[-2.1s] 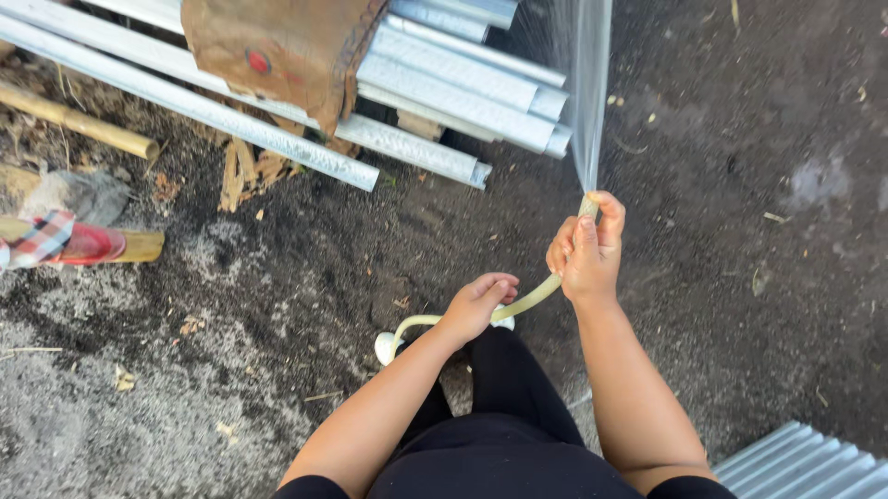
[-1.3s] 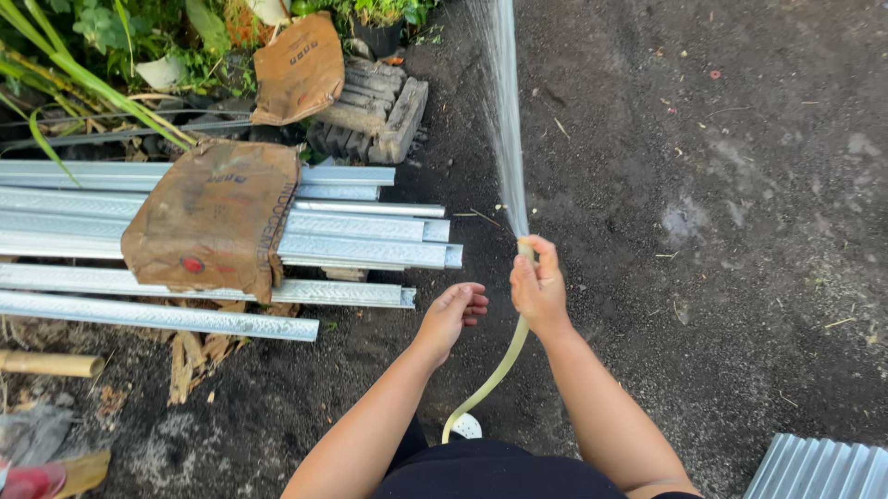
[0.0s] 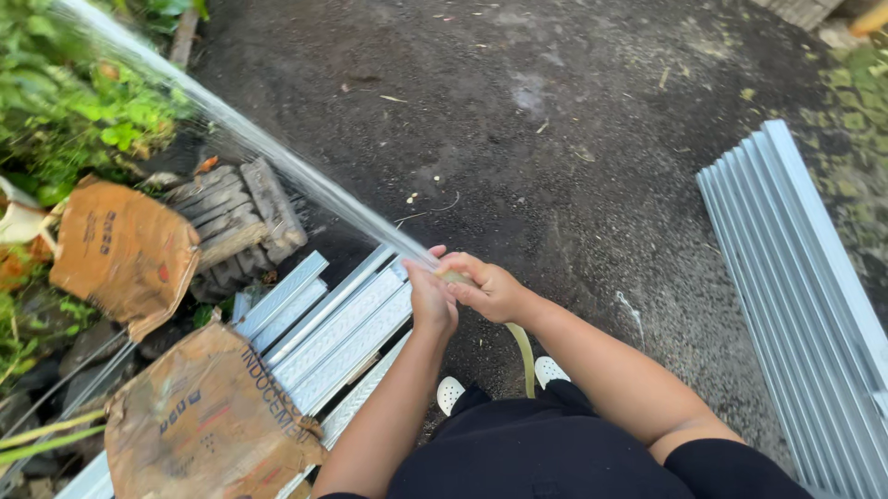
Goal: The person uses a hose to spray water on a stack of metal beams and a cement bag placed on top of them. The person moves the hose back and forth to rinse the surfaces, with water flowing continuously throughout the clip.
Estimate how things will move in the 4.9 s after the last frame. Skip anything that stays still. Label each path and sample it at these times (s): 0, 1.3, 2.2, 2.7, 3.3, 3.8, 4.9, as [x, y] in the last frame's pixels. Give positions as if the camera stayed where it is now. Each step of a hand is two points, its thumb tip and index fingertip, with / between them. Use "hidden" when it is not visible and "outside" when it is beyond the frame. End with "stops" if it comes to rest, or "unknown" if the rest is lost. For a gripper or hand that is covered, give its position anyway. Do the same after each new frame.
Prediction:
pale yellow-green garden hose: [524, 347] [541, 335] [590, 341] [595, 339] [603, 363] [592, 373] [516, 390]
left hand: [404, 262]/[441, 250] [338, 292]/[357, 247] [383, 344]/[379, 300] [400, 354]/[395, 314] [425, 358]/[423, 322] [399, 370]/[397, 330] [345, 445]/[345, 406]
right hand: [453, 289]/[441, 272] [464, 269]/[451, 251] [519, 267]/[507, 249] [519, 275]/[505, 259] [517, 303]/[503, 287] [509, 327]/[492, 313] [433, 380]/[418, 367]

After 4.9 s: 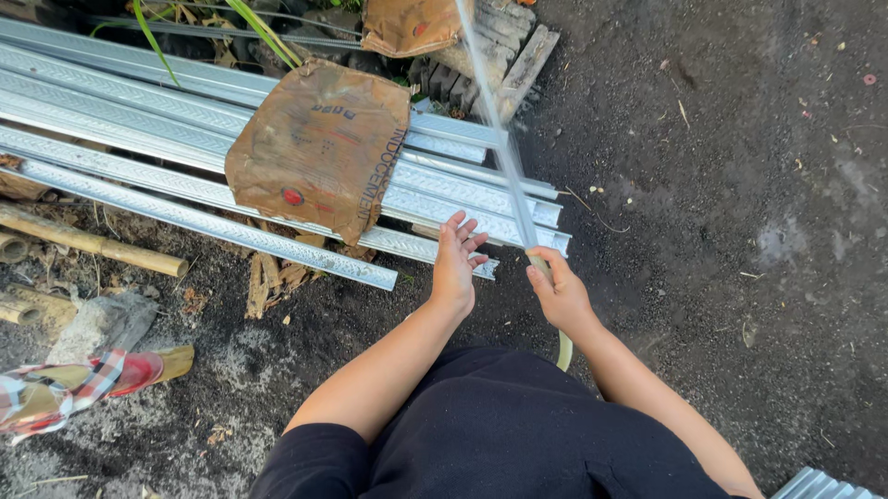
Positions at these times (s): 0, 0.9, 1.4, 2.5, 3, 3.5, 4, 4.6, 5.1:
pale yellow-green garden hose: [565, 349] [520, 352] [524, 352] [554, 352] [577, 379] [576, 379] [570, 374] [571, 377] [570, 392]
left hand: [443, 226]/[464, 213] [403, 257]/[423, 240] [405, 254]/[423, 239] [455, 231]/[473, 220] [510, 249]/[528, 245] [511, 253]/[528, 248] [504, 250]/[521, 246] [500, 254]/[518, 248] [514, 269]/[533, 264]
right hand: [530, 272]/[531, 253] [486, 281]/[485, 264] [469, 287]/[467, 270] [546, 262]/[550, 248] [570, 283]/[573, 269] [566, 285]/[569, 271] [558, 283]/[561, 270] [564, 286]/[570, 273] [581, 310]/[591, 294]

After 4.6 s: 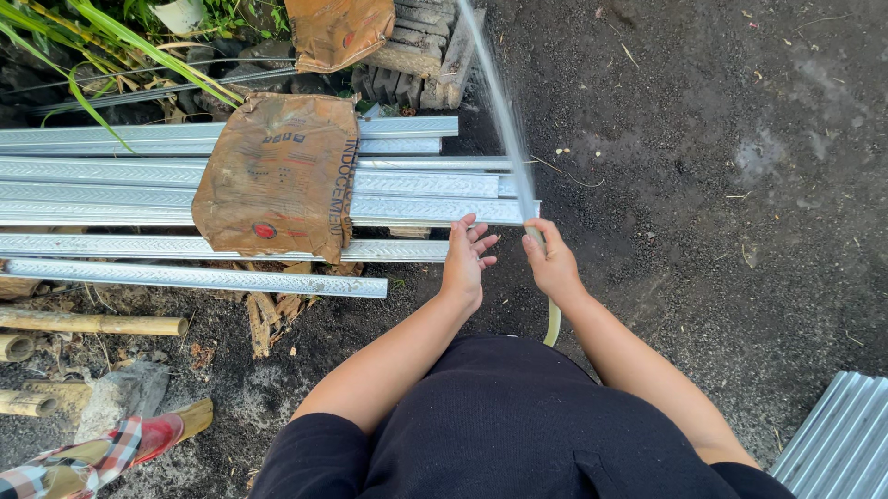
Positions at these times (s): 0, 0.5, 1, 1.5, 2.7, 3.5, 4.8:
pale yellow-green garden hose: [554, 323] [552, 336] [585, 353] [585, 340] [573, 345] [492, 332] [445, 312]
left hand: [455, 225]/[474, 216] [471, 235]/[491, 227] [513, 236]/[532, 228] [511, 223]/[531, 214] [545, 245]/[583, 249] [398, 258]/[434, 244] [313, 290]/[343, 271]
right hand: [526, 239]/[528, 225] [543, 257]/[548, 238] [584, 269]/[590, 251] [589, 260]/[593, 241] [569, 243]/[563, 226] [441, 273]/[429, 265] [409, 242]/[403, 233]

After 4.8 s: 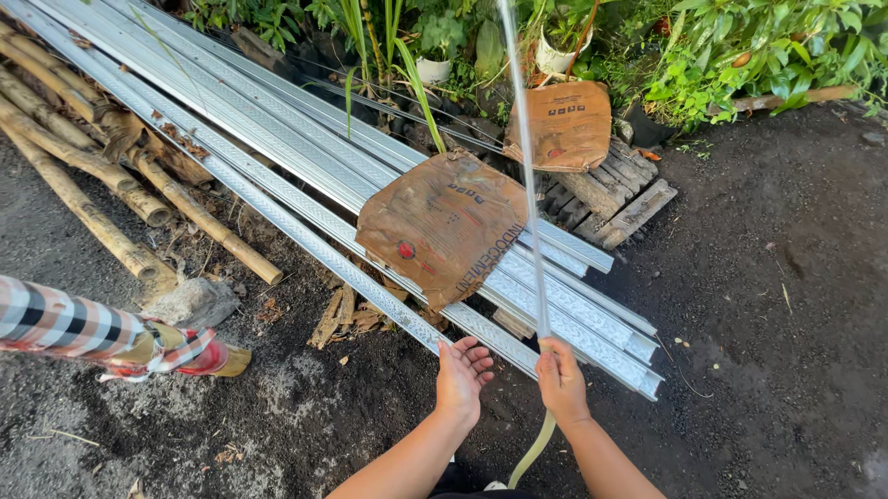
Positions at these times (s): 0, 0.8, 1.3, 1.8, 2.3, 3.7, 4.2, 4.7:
pale yellow-green garden hose: [540, 442] [581, 497] outside outside outside outside outside outside
left hand: [441, 343]/[473, 343] [469, 382]/[503, 386] [440, 407]/[475, 402] [409, 427]/[445, 414] [407, 430]/[446, 416] [251, 487]/[294, 469] [289, 479]/[330, 466] [278, 486]/[324, 470]
right hand: [543, 356]/[541, 345] [556, 379]/[555, 364] [512, 420]/[507, 404] [511, 415]/[504, 400] [507, 419]/[502, 402] [344, 441]/[341, 424] [373, 466]/[369, 446] [382, 463]/[379, 444]

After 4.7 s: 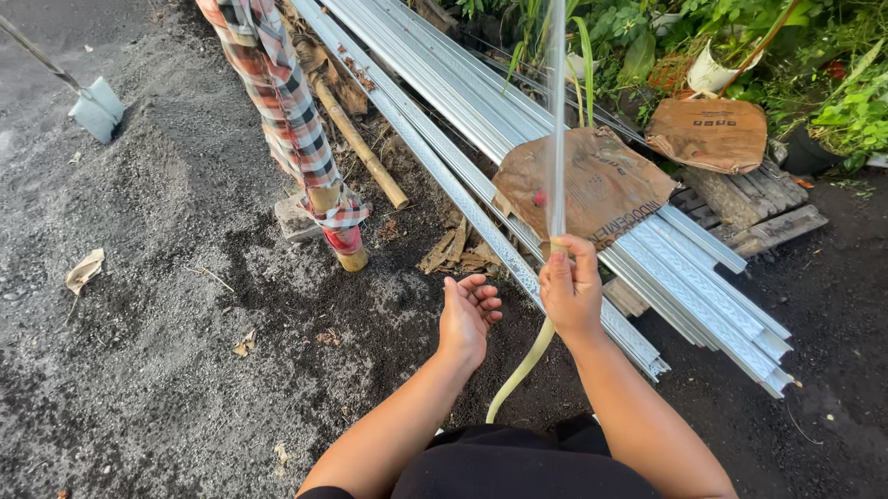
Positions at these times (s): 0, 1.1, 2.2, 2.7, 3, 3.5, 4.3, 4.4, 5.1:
pale yellow-green garden hose: [526, 365] [517, 393] [506, 384] [511, 407] [511, 412] [499, 404] [494, 416] stops
left hand: [446, 280]/[481, 282] [538, 340]/[541, 340] [537, 344]/[516, 317] [501, 333]/[489, 316] [495, 331]/[485, 315] [488, 337]/[478, 321] [482, 337]/[472, 320] stops
right hand: [555, 258]/[556, 245] [532, 254]/[528, 247] [553, 278]/[545, 309] [542, 323]/[535, 348] [535, 327]/[528, 352] [534, 320]/[526, 344] [510, 332]/[504, 358] [517, 332]/[509, 358] [519, 329]/[513, 352]

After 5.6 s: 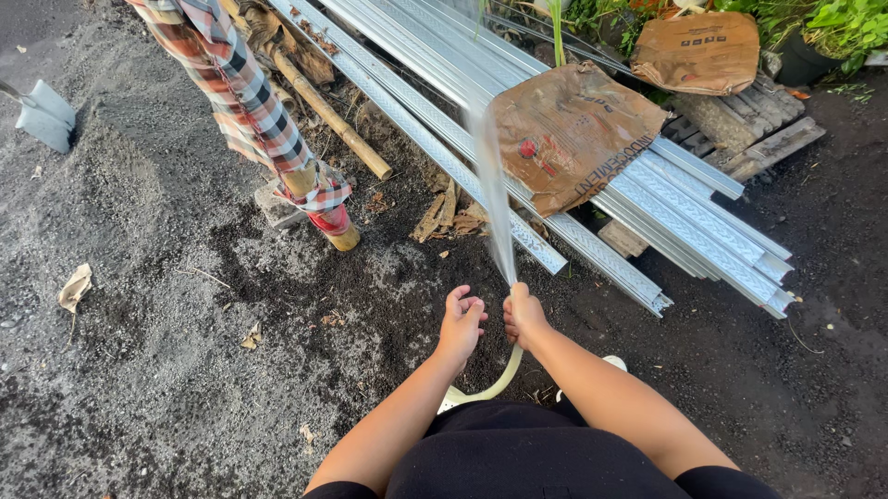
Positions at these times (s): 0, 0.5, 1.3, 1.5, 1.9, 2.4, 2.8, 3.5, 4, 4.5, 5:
pale yellow-green garden hose: [505, 378] [509, 309] [508, 336] [501, 341] [504, 328] [505, 321] [505, 323] [522, 324] [542, 350] [558, 358] [560, 361]
left hand: [480, 303]/[470, 288] [520, 314]/[521, 318] [480, 285]/[482, 279] [472, 279]/[474, 271] [455, 265]/[461, 260] [449, 251]/[458, 245] [446, 250]/[455, 246] [467, 245]/[476, 241] [505, 258]/[515, 256] [527, 273]/[536, 273] [531, 274]/[540, 275]
right hand: [516, 287]/[513, 310] [525, 232]/[505, 249] [501, 244]/[496, 225] [496, 247]/[491, 228] [499, 233]/[495, 213] [502, 225]/[495, 206] [503, 225]/[497, 205] [534, 220]/[528, 199] [552, 249]/[543, 232] [589, 260]/[583, 243] [590, 262]/[583, 245]

